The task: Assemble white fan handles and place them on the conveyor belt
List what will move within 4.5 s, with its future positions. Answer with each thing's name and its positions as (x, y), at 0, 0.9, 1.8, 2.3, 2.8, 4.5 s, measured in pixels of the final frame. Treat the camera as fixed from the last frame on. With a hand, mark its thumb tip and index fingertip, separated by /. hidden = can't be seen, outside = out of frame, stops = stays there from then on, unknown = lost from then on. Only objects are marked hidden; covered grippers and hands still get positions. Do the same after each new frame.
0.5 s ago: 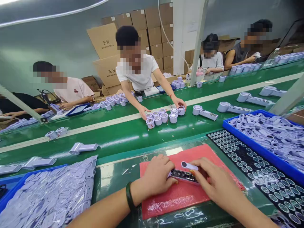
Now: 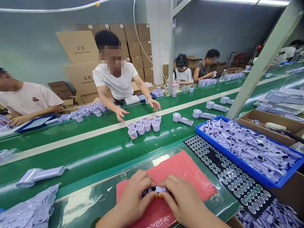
white handheld fan body: (150, 191) (162, 203) hidden hidden (142, 127) (142, 127)
white handheld fan body: (40, 176) (40, 176) hidden hidden (151, 185) (147, 215)
white handle cover with black oval: (159, 189) (168, 201) hidden hidden hidden hidden
white handle cover with black oval: hidden hidden hidden (217, 145) (172, 165) (154, 208)
left hand: (159, 190)/(157, 192) (157, 209)/(162, 206) unknown
right hand: (164, 191)/(162, 194) (167, 204)/(160, 199) (249, 150)/(241, 146) (221, 150)/(217, 146) (178, 167)/(172, 168) (158, 212)/(150, 202)

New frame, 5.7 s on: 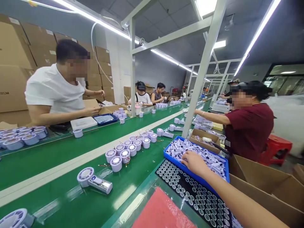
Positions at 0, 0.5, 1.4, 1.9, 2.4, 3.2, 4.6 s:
white handle cover with black oval: hidden (181, 162) outside outside outside outside outside
right hand: (183, 161)/(183, 160) (183, 163)/(179, 162) outside outside outside outside outside

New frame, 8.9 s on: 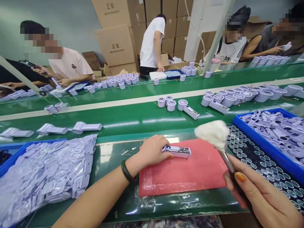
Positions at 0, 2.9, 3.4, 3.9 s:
white handheld fan body: (172, 151) (157, 109) stops
white handheld fan body: (86, 127) (86, 127) (101, 131) (161, 150)
left hand: (171, 156)/(169, 148) (136, 115)/(135, 110) (101, 138)/(103, 128) (155, 156)/(154, 147)

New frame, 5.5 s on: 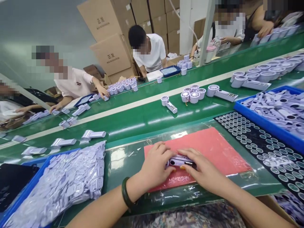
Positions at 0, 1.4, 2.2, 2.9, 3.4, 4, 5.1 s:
white handheld fan body: (174, 162) (167, 106) stops
white handheld fan body: (94, 135) hidden (166, 152) (166, 158) (168, 163) (170, 161) (150, 111)
white handle cover with black oval: hidden (198, 140) (170, 150) (171, 156) (171, 160) (171, 157) hidden
right hand: (185, 163)/(178, 153) (201, 140)/(197, 141) (178, 152)/(175, 152) (175, 160)/(169, 152) (177, 162)/(170, 154) (176, 160)/(171, 158) (275, 112)/(279, 113)

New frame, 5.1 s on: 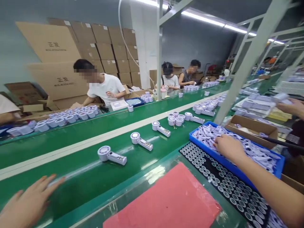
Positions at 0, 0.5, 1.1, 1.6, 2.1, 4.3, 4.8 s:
white handheld fan body: hidden hidden outside outside outside (81, 176) (81, 176)
white handle cover with black oval: hidden hidden (176, 179) outside outside hidden hidden

